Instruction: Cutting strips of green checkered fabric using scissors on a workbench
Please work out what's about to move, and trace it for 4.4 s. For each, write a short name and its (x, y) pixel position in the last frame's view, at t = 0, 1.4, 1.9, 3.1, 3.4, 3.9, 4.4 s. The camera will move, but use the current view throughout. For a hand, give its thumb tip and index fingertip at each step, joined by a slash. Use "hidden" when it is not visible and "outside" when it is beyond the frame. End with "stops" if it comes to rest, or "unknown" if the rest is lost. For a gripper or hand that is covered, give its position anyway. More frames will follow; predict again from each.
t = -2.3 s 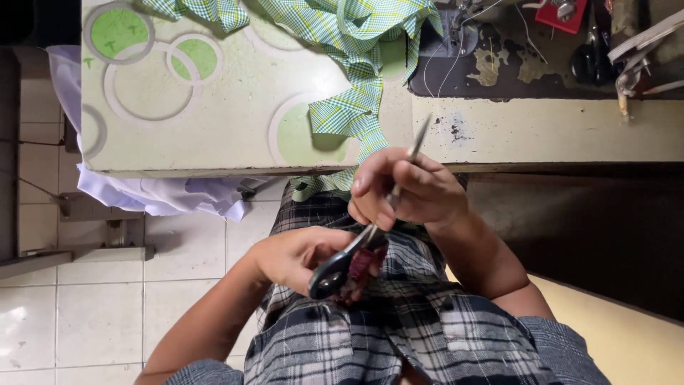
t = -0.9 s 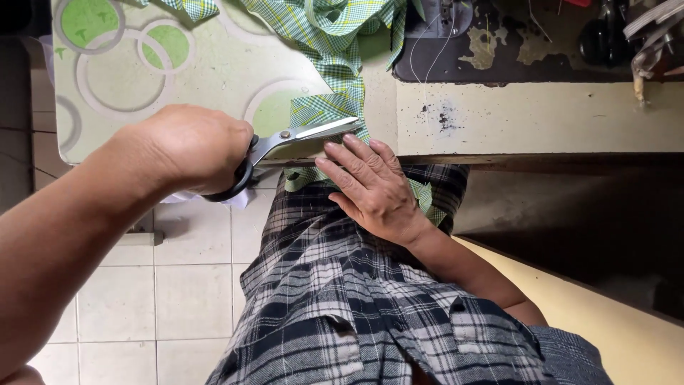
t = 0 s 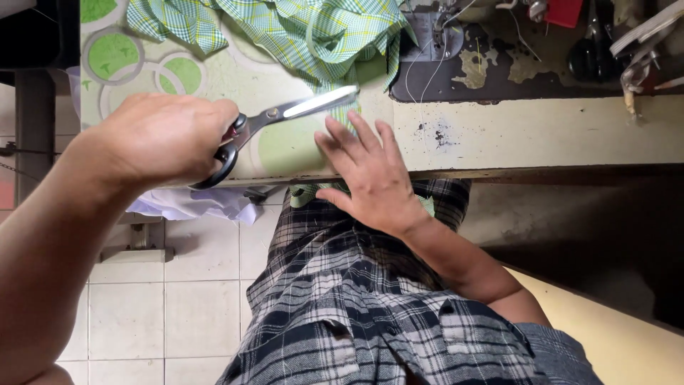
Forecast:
black-handled metal scissors: (271, 114) (300, 127) (305, 133) (201, 114) (200, 126) (273, 115) (322, 135)
green checkered fabric strips: (326, 37) (325, 45) (323, 50) (309, 50) (302, 57) (306, 82) (299, 81)
left hand: (205, 154)/(210, 146) (249, 149)/(260, 138) (253, 153)/(261, 141) (171, 171)/(165, 151) (223, 166)/(209, 130) (290, 152)/(271, 125) (302, 180)/(296, 156)
right hand: (316, 194)/(318, 132) (330, 199)/(323, 151) (338, 193)/(321, 173) (347, 114)/(350, 101) (343, 129)/(347, 128) (371, 155)/(370, 148) (364, 146)/(385, 118)

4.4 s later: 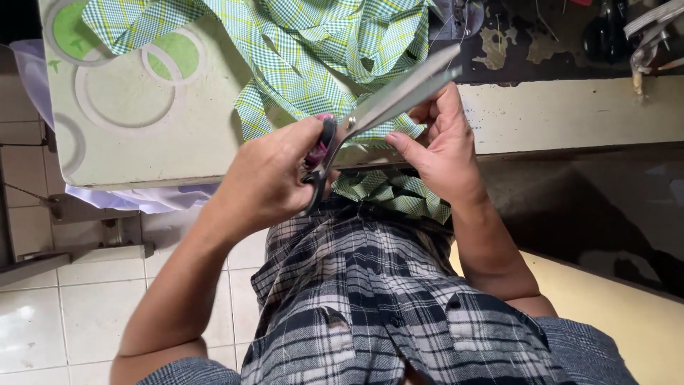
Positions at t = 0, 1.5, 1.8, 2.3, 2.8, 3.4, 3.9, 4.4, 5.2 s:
black-handled metal scissors: (351, 124) (306, 163) (312, 182) (313, 196) (316, 179) (315, 171) (320, 172) (332, 175) (348, 201)
green checkered fabric strips: (326, 64) (336, 72) (337, 77) (335, 75) (333, 75) (338, 73) (348, 67) (356, 63) (349, 76)
left hand: (329, 174)/(323, 148) (277, 216)/(262, 201) (298, 242)/(272, 222) (294, 246)/(280, 226) (281, 228)/(273, 209) (280, 221)/(279, 206) (309, 225)/(284, 204) (314, 221)/(296, 207) (313, 242)/(314, 228)
right hand: (390, 135)/(415, 103) (409, 132)/(405, 107) (397, 162)/(399, 122) (407, 121)/(397, 123) (411, 123)/(396, 104) (405, 142)/(399, 104) (407, 149)/(412, 97) (436, 138)/(459, 88) (436, 195)/(430, 162)

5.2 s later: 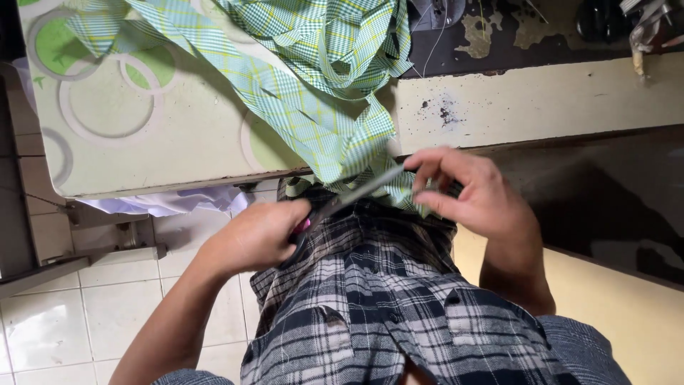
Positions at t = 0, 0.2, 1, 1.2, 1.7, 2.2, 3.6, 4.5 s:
black-handled metal scissors: (333, 204) (315, 232) (282, 155) (285, 151) (299, 158) (317, 194) (326, 191) (286, 181)
green checkered fabric strips: (321, 80) (323, 82) (312, 85) (314, 84) (312, 81) (335, 96) (328, 106) (331, 116)
left hand: (299, 246)/(300, 233) (275, 275)/(284, 259) (229, 196)/(228, 189) (234, 205)/(237, 182) (248, 199)/(253, 185) (262, 236)/(263, 225) (278, 241)/(286, 215) (332, 228)/(315, 203)
right hand: (416, 197)/(408, 163) (417, 221)/(406, 194) (364, 132)/(372, 95) (363, 134)/(370, 88) (368, 147)/(370, 103) (412, 169)/(433, 165) (386, 189)/(410, 131) (377, 159)/(363, 144)

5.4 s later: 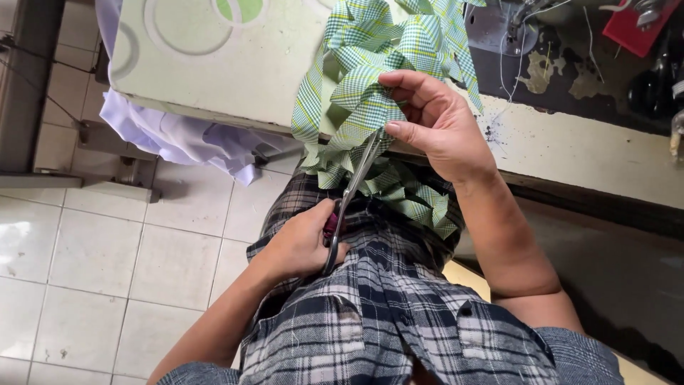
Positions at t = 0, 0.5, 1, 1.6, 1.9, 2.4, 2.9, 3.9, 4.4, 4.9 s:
black-handled metal scissors: (349, 192) (349, 179) (349, 175) (350, 178) (351, 175) (321, 158) (314, 137) (285, 104) (358, 84) (367, 96)
green checkered fabric strips: (374, 86) (370, 85) (368, 84) (370, 80) (371, 76) (375, 71) (371, 75) (382, 67) stops
left hand: (345, 249)/(332, 234) (354, 231)/(333, 215) (351, 228)/(331, 210) (350, 226)/(332, 214) (347, 227)/(332, 215) (278, 205)/(283, 186) (268, 178)/(268, 163) (306, 160)/(285, 141) (359, 123)/(341, 109) (349, 123)/(337, 114)
right hand: (386, 126)/(386, 78) (369, 141)/(374, 81) (369, 143)/(372, 85) (370, 146)/(373, 92) (368, 149)/(372, 92) (382, 119)/(388, 83) (377, 124)/(385, 78) (395, 104)/(391, 83) (386, 128)/(403, 75) (394, 124)/(398, 100)

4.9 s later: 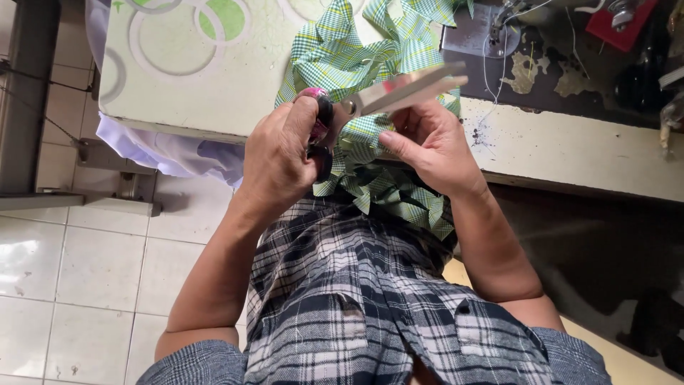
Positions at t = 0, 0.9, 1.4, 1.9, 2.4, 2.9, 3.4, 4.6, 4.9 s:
black-handled metal scissors: (351, 108) (309, 175) (301, 163) (300, 167) (300, 168) (303, 166) (309, 160) (317, 161) (301, 146)
green checkered fabric strips: (361, 80) (344, 88) (339, 79) (339, 74) (339, 78) (343, 74) (341, 77) (355, 79) (351, 82)
left hand: (335, 135)/(321, 127) (292, 215)/(284, 205) (265, 216)/(266, 200) (266, 217)/(265, 202) (267, 217)/(266, 203) (272, 218)/(271, 204) (286, 213)/(286, 185) (262, 216)/(272, 195) (253, 189)/(258, 173)
right hand: (380, 133)/(383, 110) (363, 105)/(360, 66) (359, 110)/(360, 59) (364, 98)/(359, 59) (364, 114)/(364, 65) (368, 111)/(374, 65) (348, 126)/(354, 74) (371, 122)/(378, 83) (363, 129)/(368, 83)

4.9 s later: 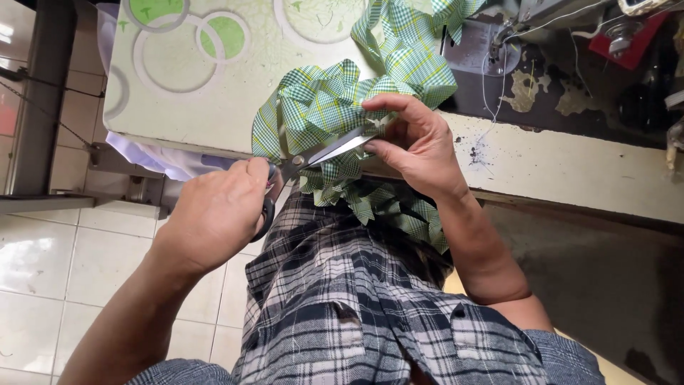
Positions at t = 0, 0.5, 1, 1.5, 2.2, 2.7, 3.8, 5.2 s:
black-handled metal scissors: (297, 161) (300, 168) (274, 169) (181, 156) (304, 60) (307, 46) (279, 158) (295, 164)
green checkered fabric strips: (344, 102) (345, 100) (348, 110) (339, 105) (355, 102) (369, 96) (344, 73) (344, 64)
left hand: (248, 204)/(253, 188) (252, 209)/(254, 195) (223, 216)/(235, 202) (155, 210)/(145, 207) (339, 136)/(309, 80) (356, 103)/(325, 85) (238, 211)/(243, 195) (262, 218)/(267, 199)
right hand: (356, 148)/(361, 103) (365, 160)/(365, 104) (407, 129)/(395, 100) (403, 80)/(407, 79) (377, 116)/(387, 101) (408, 133)/(406, 120) (345, 94)/(358, 44) (332, 138)/(333, 82)

